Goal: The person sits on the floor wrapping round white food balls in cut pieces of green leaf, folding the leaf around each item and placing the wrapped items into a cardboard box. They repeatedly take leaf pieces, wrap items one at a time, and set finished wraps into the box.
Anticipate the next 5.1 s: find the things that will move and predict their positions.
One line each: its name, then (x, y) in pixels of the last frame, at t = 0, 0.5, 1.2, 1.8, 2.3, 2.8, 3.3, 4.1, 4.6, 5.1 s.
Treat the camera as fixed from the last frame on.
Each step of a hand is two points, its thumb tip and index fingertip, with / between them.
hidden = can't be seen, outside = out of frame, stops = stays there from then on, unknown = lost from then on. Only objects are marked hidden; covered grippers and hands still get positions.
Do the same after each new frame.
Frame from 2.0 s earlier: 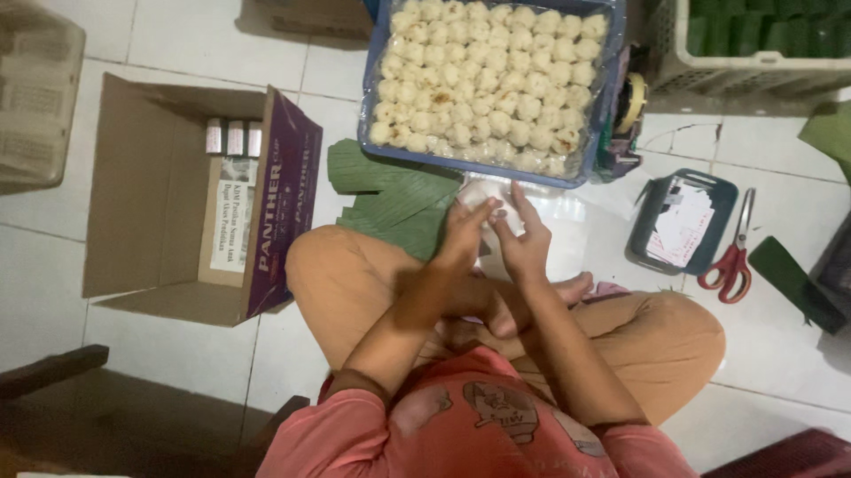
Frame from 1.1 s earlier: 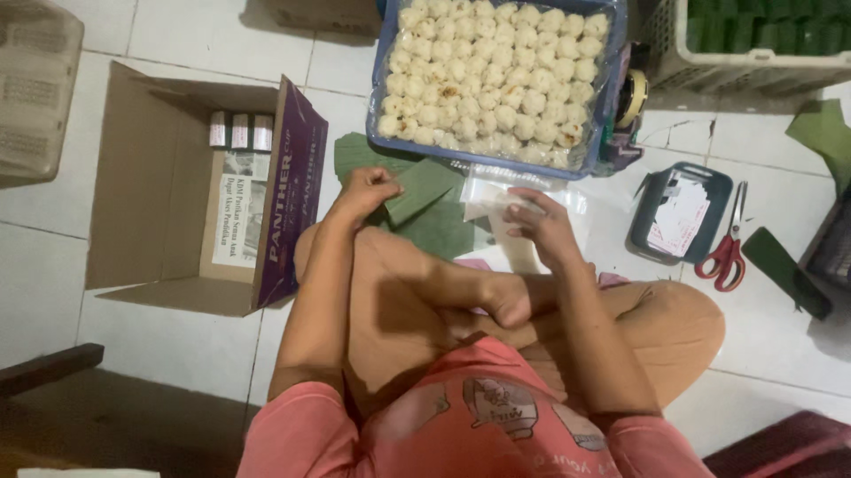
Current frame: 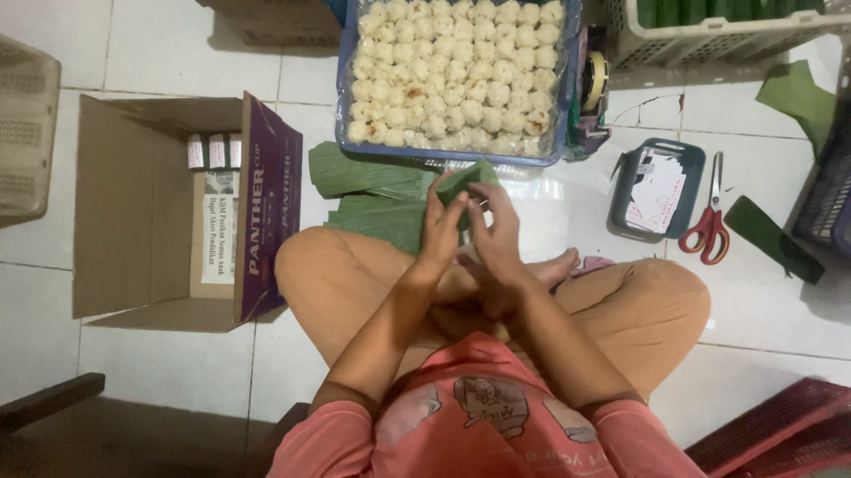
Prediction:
green leaf wrap: (464, 185) (469, 214) (490, 194) (487, 192) (486, 191) (466, 198) (470, 202) (445, 200) (427, 204) (451, 199)
white label with red print: hidden hidden hidden hidden hidden hidden hidden hidden (662, 174) (481, 200)
clear plastic wrapper: hidden hidden (473, 186) (461, 189) (447, 192) (463, 200) (472, 210) (452, 216) (438, 220) (456, 216)
left hand: (458, 197)/(455, 176) (464, 210)/(447, 197) (459, 180)/(444, 177) (450, 179)/(444, 178) (416, 188)/(414, 187) (444, 197)/(442, 188) (478, 204)/(469, 184) (461, 205)/(448, 179) (442, 207)/(428, 184) (467, 205)/(452, 172)
right hand: (464, 206)/(474, 181) (474, 217)/(480, 205) (493, 194)/(499, 182) (490, 190)/(502, 183) (490, 186)/(504, 182) (479, 197)/(489, 187) (492, 205)/(495, 200) (646, 195)/(652, 199) (649, 176)/(659, 182) (491, 196)/(494, 181)

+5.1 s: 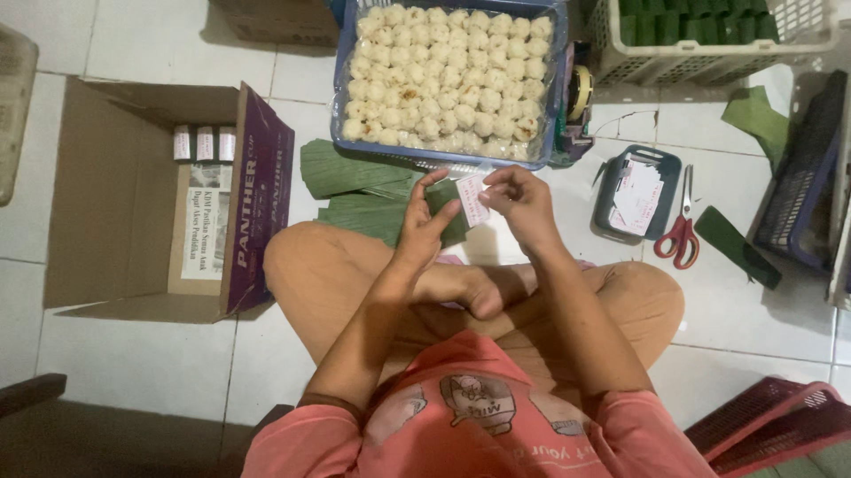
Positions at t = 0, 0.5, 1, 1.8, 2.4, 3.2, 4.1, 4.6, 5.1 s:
green leaf wrap: (443, 199) (431, 197) (471, 204) (478, 185) (466, 188) (283, 142) (263, 179) hidden hidden
white label with red print: (472, 200) (445, 199) hidden hidden hidden (284, 141) (263, 179) hidden hidden
left hand: (458, 205)/(445, 173) (443, 193)/(426, 172) (457, 196)/(457, 189) (467, 201)/(465, 193) (461, 205)/(459, 196) (309, 163)/(281, 142) (243, 148)/(226, 143) (488, 252)/(488, 248) (490, 240)/(474, 242)
right hand: (482, 197)/(485, 183) (447, 225)/(459, 185) (563, 155)/(575, 136) (574, 155)/(579, 156) (474, 193)/(490, 171) (392, 188)/(386, 131) (485, 192)/(486, 174) (528, 212)/(529, 204) (527, 205)/(531, 198)

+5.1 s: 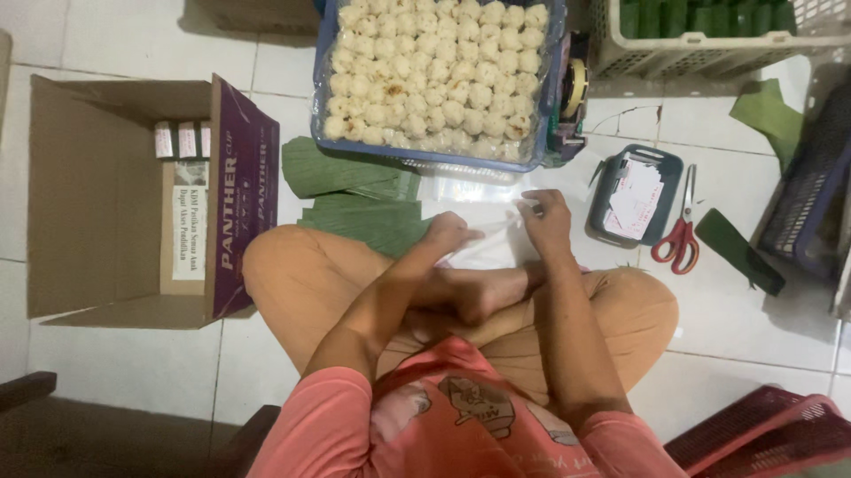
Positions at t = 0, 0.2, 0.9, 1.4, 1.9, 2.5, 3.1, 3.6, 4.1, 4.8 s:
white food ball: hidden hidden hidden hidden (370, 110) (444, 168) (424, 183) (418, 188) (455, 199) (453, 200)
translucent plastic sheet: (485, 236) (475, 231) (390, 115) (372, 118) (367, 110) (423, 146) (423, 162) (431, 165) (448, 192) (443, 196)
left hand: (483, 238)/(467, 239) (470, 222)/(465, 229) (383, 120)/(383, 122) (383, 126)/(383, 127) (399, 132)/(389, 124) (427, 175)/(431, 154) (419, 184)/(416, 162) (433, 193)/(432, 175) (447, 191)/(458, 193) (301, 155)/(302, 152)
right hand: (521, 204)/(526, 196) (525, 201)/(525, 198) (503, 206)/(505, 199) (493, 211)/(495, 204) (473, 216)/(471, 208) (455, 177)/(459, 160) (429, 192)/(416, 180) (427, 209)/(443, 169) (449, 212)/(468, 178) (456, 210)/(458, 192)

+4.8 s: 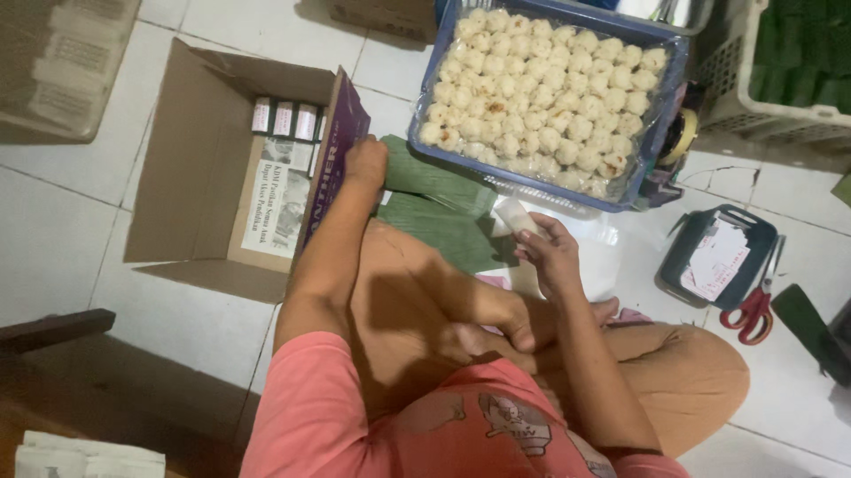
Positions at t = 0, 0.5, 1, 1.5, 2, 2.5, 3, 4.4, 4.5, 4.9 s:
green leaf wrap: (406, 166) (410, 169) (474, 218) (543, 218) (528, 210) (512, 226) (544, 226) (528, 220) (527, 209) (494, 217)
white food ball: (524, 223) (546, 227) (504, 226) hidden hidden hidden hidden hidden hidden hidden
translucent plastic sheet: (515, 218) (533, 222) (501, 226) hidden hidden hidden hidden hidden hidden hidden
clear plastic wrapper: hidden hidden hidden hidden hidden hidden (520, 208) (528, 224) (528, 218) (497, 241)
left hand: (378, 151)/(379, 148) (389, 172)/(384, 163) (457, 179)/(475, 195) (526, 219)/(536, 193) (528, 226)/(522, 197) (512, 228)/(507, 216) (518, 201)/(495, 193) (535, 224)/(529, 189) (535, 224)/(531, 190) (507, 221)/(502, 200)
right hand: (526, 234)/(529, 216) (548, 234)/(552, 218) (521, 235)/(522, 214) (540, 241)/(539, 219) (533, 231)/(561, 208) (526, 237)/(532, 224) (545, 228)/(564, 210) (555, 226)/(551, 222) (548, 227)/(550, 221) (669, 240)/(669, 235)

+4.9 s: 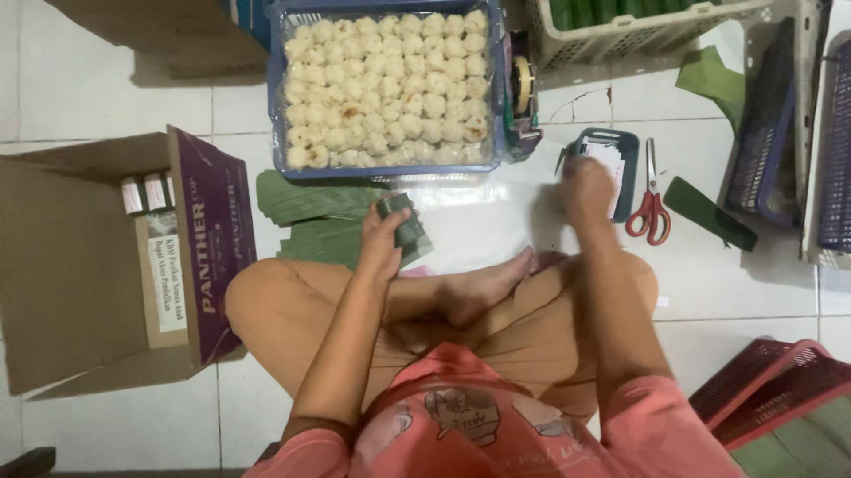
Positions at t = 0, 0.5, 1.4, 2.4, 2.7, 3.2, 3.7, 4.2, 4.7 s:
green leaf wrap: (398, 212) (394, 207) (365, 233) (374, 221) (366, 224) (359, 222) (429, 207) (440, 191) (428, 204)
white label with red print: hidden (602, 164) (417, 211) (421, 193) (402, 208) (386, 209) hidden hidden hidden
left hand: (409, 213)/(399, 195) (416, 208)/(398, 182) (406, 223)/(390, 187) (411, 214)/(388, 170) (410, 213)/(385, 167) (401, 197)/(379, 171) (424, 199)/(422, 192) (434, 195)/(430, 188) (434, 212)/(433, 207)
right hand: (565, 177)/(563, 172) (588, 176)/(595, 184) (430, 208)/(431, 195) (440, 195)/(442, 181) (425, 209)/(429, 200) (409, 232)/(412, 193) (484, 177)/(488, 155) (536, 146)/(535, 144) (540, 145)/(543, 146)

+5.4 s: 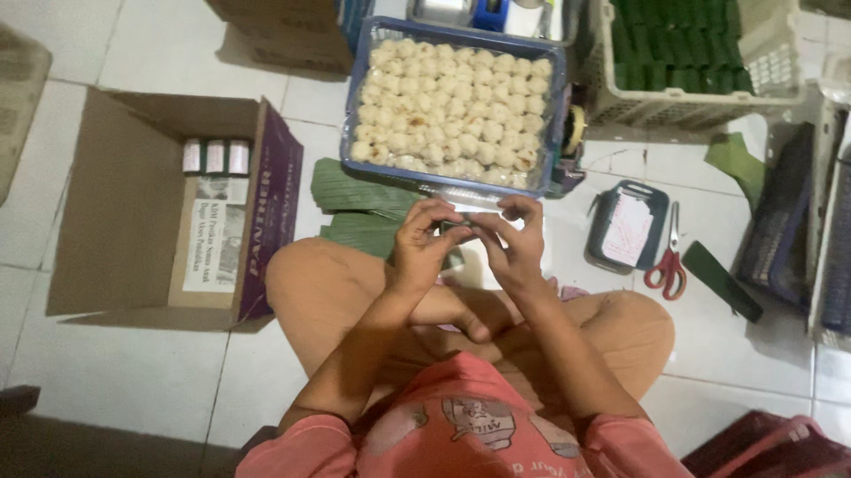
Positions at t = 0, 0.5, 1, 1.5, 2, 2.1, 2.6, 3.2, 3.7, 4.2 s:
green leaf wrap: (460, 226) (380, 197) (208, 176) (239, 187) stops
translucent plastic sheet: hidden hidden hidden hidden (488, 258) (488, 258) (470, 263) (348, 138) (366, 143) (364, 150)
white label with red print: hidden (386, 194) (208, 174) (239, 187) stops
left hand: (465, 232)/(458, 220) (418, 220)/(406, 185) (260, 186)/(238, 178) (270, 186)/(245, 176) (482, 274)/(484, 270) (489, 282)/(489, 271) (453, 246)/(443, 239) (338, 123)/(336, 118) (380, 161)/(379, 162) (374, 165)/(368, 152)
right hand: (479, 229)/(484, 213) (434, 211)/(434, 166) (435, 205)/(435, 168) (470, 216)/(475, 189) (526, 240)/(530, 235) (520, 242)/(524, 238) (498, 244)/(500, 240) (491, 244)/(486, 237) (488, 243)/(487, 236) (483, 248)/(483, 241)

